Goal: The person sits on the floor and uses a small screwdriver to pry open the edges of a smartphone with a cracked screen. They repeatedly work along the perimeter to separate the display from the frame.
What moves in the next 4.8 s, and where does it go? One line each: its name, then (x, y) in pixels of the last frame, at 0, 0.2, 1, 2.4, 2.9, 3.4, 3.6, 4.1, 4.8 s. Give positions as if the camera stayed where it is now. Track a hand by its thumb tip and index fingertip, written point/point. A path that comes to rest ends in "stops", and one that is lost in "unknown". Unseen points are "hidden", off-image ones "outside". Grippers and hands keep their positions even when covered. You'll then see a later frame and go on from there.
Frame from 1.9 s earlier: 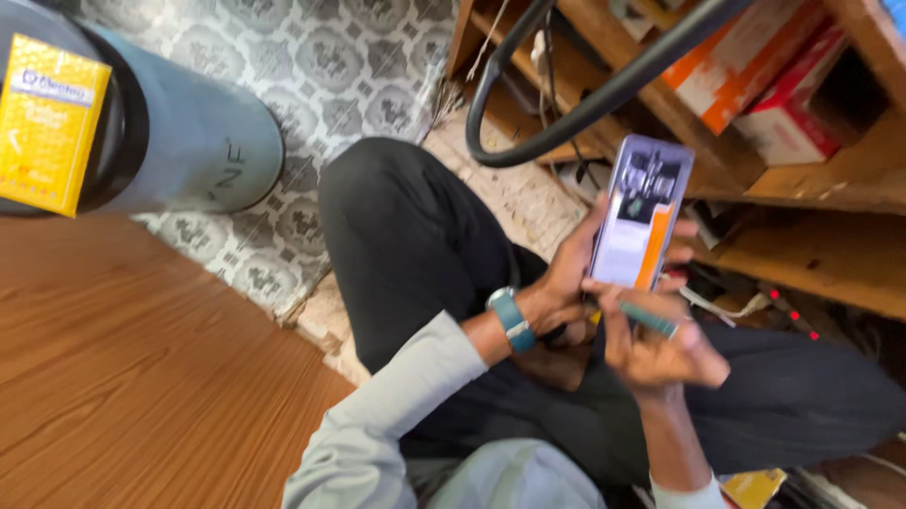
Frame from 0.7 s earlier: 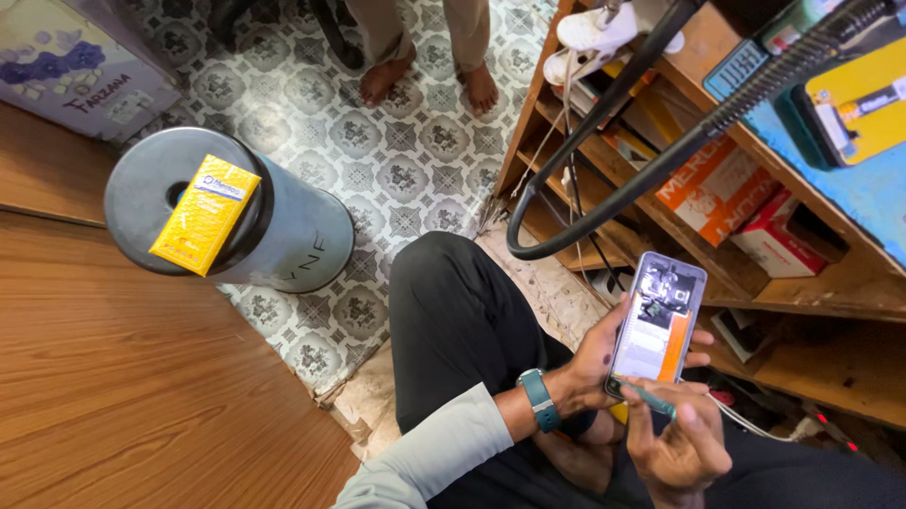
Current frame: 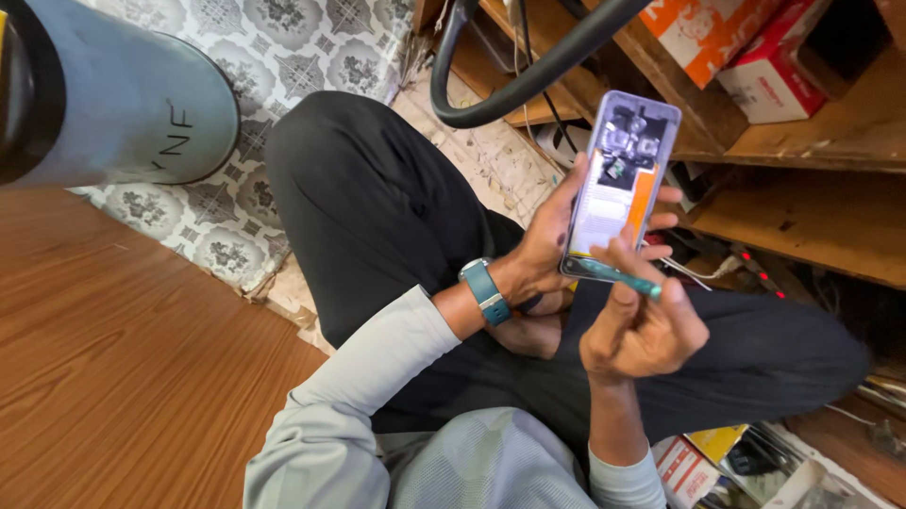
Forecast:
purple smartphone with cracked screen: (620, 187) (617, 185) (609, 164) (602, 169) (599, 169) (616, 186) (616, 187) (617, 188) (599, 176)
teal precision screwdriver: (616, 276) (618, 269) (620, 259) (693, 247) (553, 277) (663, 203) (643, 196) (650, 201) (642, 278)
left hand: (578, 155)/(657, 173) (574, 149)/(653, 167) (555, 133)/(644, 148) (554, 136)/(638, 146) (554, 145)/(635, 151) (574, 162)/(628, 165) (576, 160)/(624, 173) (573, 161)/(632, 175) (553, 149)/(636, 163)
right hand: (623, 289)/(678, 283) (626, 279)/(681, 269) (632, 264)/(670, 250) (601, 240)/(703, 220) (563, 266)/(568, 250) (643, 178)/(654, 174) (631, 174)/(645, 173) (632, 187)/(650, 176) (613, 273)/(705, 275)

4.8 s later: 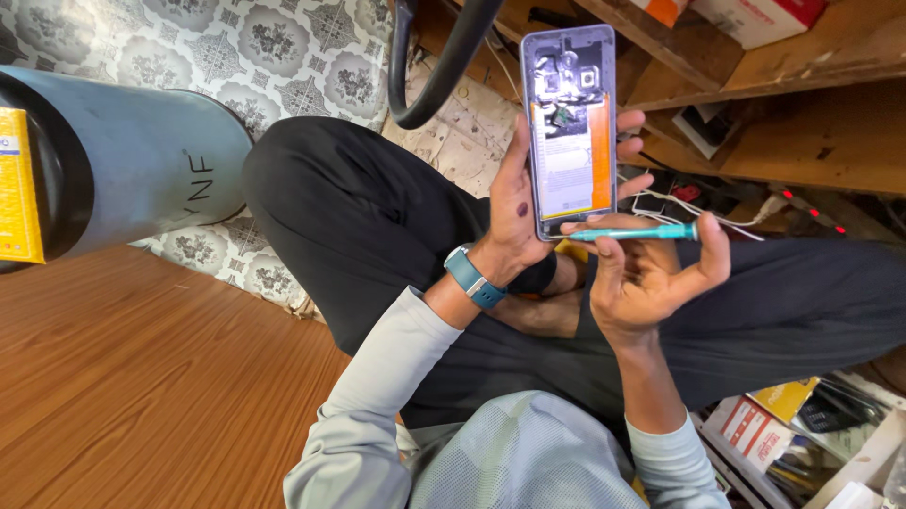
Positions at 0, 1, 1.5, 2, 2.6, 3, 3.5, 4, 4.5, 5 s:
purple smartphone with cracked screen: (571, 133) (568, 127) (557, 127) (566, 123) (566, 126) (562, 127) (560, 126) (563, 126) (561, 129) (598, 144)
teal precision screwdriver: (630, 233) (571, 265) (561, 238) (572, 236) (591, 243) (582, 228) (602, 226) (652, 204) (547, 255) (618, 140)
left hand: (514, 118)/(608, 108) (512, 113)/(604, 104) (500, 111)/(590, 100) (508, 112)/(592, 96) (509, 112)/(595, 95) (508, 113)/(595, 96) (504, 113)/(589, 101) (505, 114)/(597, 99) (506, 118)/(592, 101) (544, 130)/(606, 123)
right hand: (601, 233)/(696, 217) (572, 254)/(584, 237) (569, 252)/(609, 238) (577, 252)/(631, 239) (584, 240)/(644, 231) (589, 233)/(634, 213) (591, 225)/(669, 210) (619, 212)/(742, 177) (550, 240)/(545, 227) (614, 142)/(613, 115)

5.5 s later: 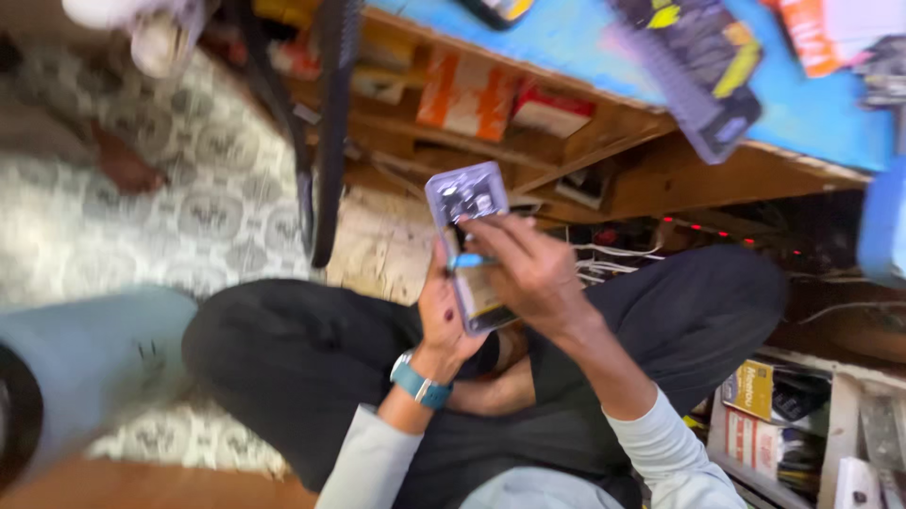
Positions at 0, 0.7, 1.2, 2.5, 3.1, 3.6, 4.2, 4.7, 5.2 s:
purple smartphone with cracked screen: (476, 246) (476, 251) (484, 261) (458, 260) (469, 241) (467, 262) (477, 353) (486, 356) (496, 340)
teal precision screwdriver: (474, 260) (489, 258) (641, 154) hidden hidden hidden (726, 127) stops
thin string with ejector pin: hidden hidden hidden hidden hidden (331, 148) (483, 201) (454, 281) (448, 288)
left hand: (437, 246)/(489, 229) (431, 243)/(481, 230) (439, 247)/(505, 223) (410, 241)/(475, 220) (423, 224)/(481, 212) (417, 244)/(478, 227) (418, 335)/(499, 308) (439, 333)/(509, 327) (459, 322)/(516, 307)
right hand: (489, 253)/(470, 220) (491, 259)/(481, 227) (659, 156)/(665, 127) (169, 283)/(225, 187) (166, 188)/(165, 193) (517, 268)/(491, 264) (640, 240)/(632, 233) (568, 268)/(557, 241) (574, 280)/(569, 268)

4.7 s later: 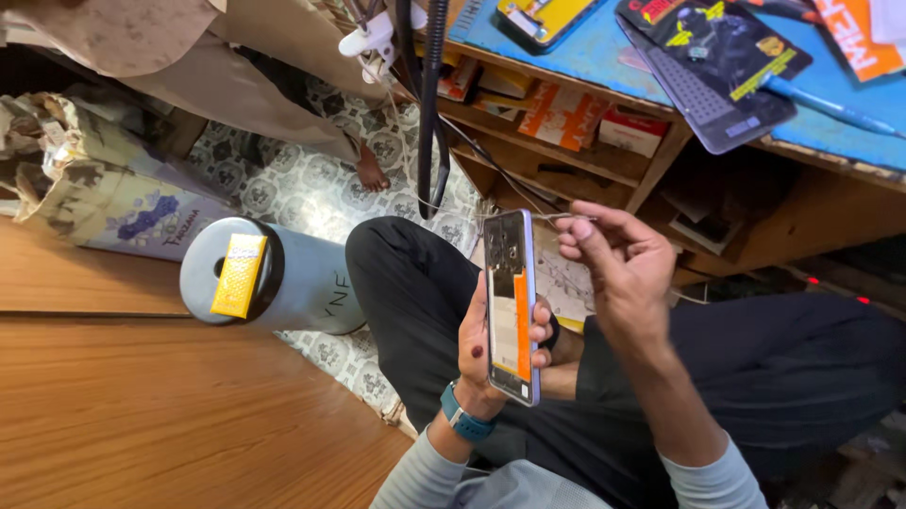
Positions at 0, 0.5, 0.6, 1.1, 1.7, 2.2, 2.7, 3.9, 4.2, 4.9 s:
purple smartphone with cracked screen: (511, 307) (525, 298) (528, 299) (530, 296) (489, 285) (487, 263) (447, 254) (438, 274) (428, 274) (426, 278)
thin string with ejector pin: (474, 216) (457, 209) (453, 207) (457, 211) (476, 213) (376, 181) hidden hidden hidden hidden
left hand: (479, 280)/(531, 280) (497, 275)/(546, 268) (499, 274)/(547, 270) (493, 272)/(553, 270) (506, 320)/(498, 265) (418, 303)/(347, 293) (478, 306)/(437, 261) (464, 314)/(430, 275) (454, 312)/(422, 271) (450, 317)/(418, 272)
right hand: (580, 224)/(578, 203) (579, 232)/(581, 223) (583, 233)/(586, 222) (582, 237)/(586, 230) (585, 236)/(553, 214) (553, 270)/(538, 249) (526, 290)/(513, 282) (482, 315)/(489, 312) (489, 303)/(484, 299) (489, 306)/(485, 304)

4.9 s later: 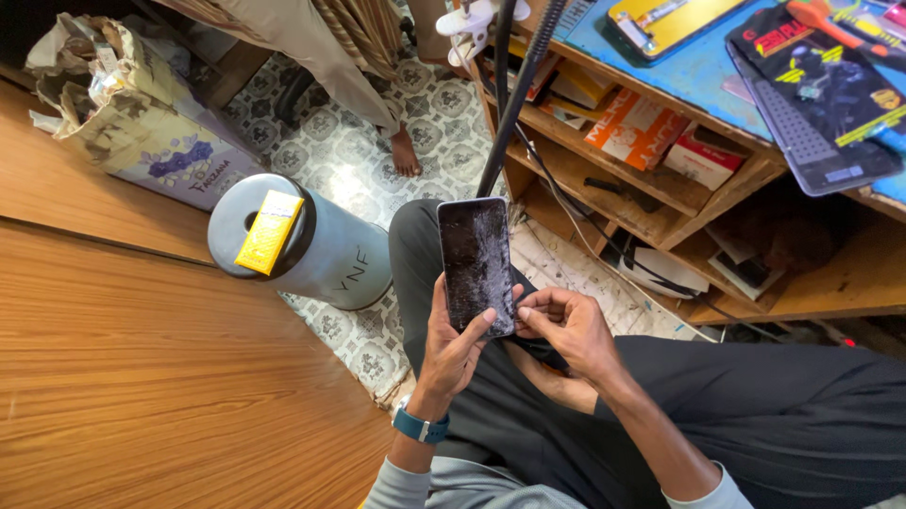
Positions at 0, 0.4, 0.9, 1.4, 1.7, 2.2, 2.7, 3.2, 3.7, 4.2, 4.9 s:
purple smartphone with cracked screen: (476, 269) (478, 269) (477, 268) (452, 265) (455, 264) (451, 269) (464, 272) (501, 273) (505, 270) (506, 270) (594, 288)
left hand: (492, 314)/(468, 261) (493, 310)/(474, 261) (490, 309)/(470, 262) (471, 312)/(447, 261) (475, 310)/(449, 258) (472, 320)/(445, 270) (486, 323)/(459, 270) (516, 322)/(491, 268) (517, 317)/(496, 266) (518, 316)/(496, 266) (605, 307)/(598, 254)
right hand: (524, 311)/(520, 309) (523, 310)/(517, 307) (523, 308)/(515, 305) (557, 328)/(567, 291) (553, 316)/(557, 286) (564, 313)/(544, 297) (588, 310)/(590, 296) (548, 322)/(542, 317) (549, 324)/(543, 319) (553, 324)/(546, 317) outside

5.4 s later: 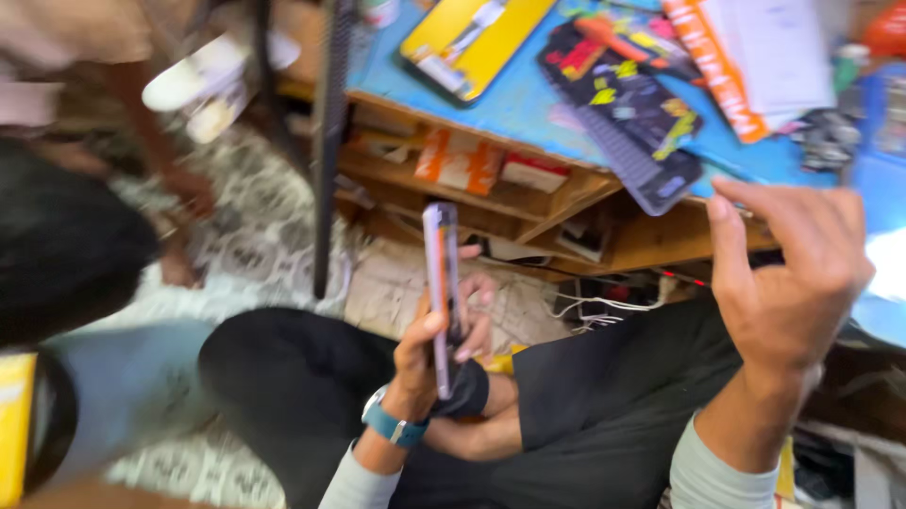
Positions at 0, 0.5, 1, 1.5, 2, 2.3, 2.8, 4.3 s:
purple smartphone with cracked screen: (443, 300) (451, 281) (452, 270) (479, 259) (477, 243) (452, 252) (431, 246) (425, 265)
yellow-handled small screwdriver: hidden hidden hidden hidden hidden hidden (551, 230) (522, 310)
left hand: (435, 319)/(470, 247) (414, 267)/(481, 247) (451, 281)/(477, 270) (472, 262)/(482, 226) (467, 248)/(478, 214) (439, 258)/(451, 212) (424, 257)/(419, 212) (456, 256)/(403, 246)
right hand: (729, 213)/(728, 197) (790, 140)/(791, 124) (530, 25)/(529, 21) (463, 140)/(461, 127) (533, 201)/(531, 186) (538, 223)/(535, 204) (543, 229)/(540, 210) (507, 302)/(507, 296)

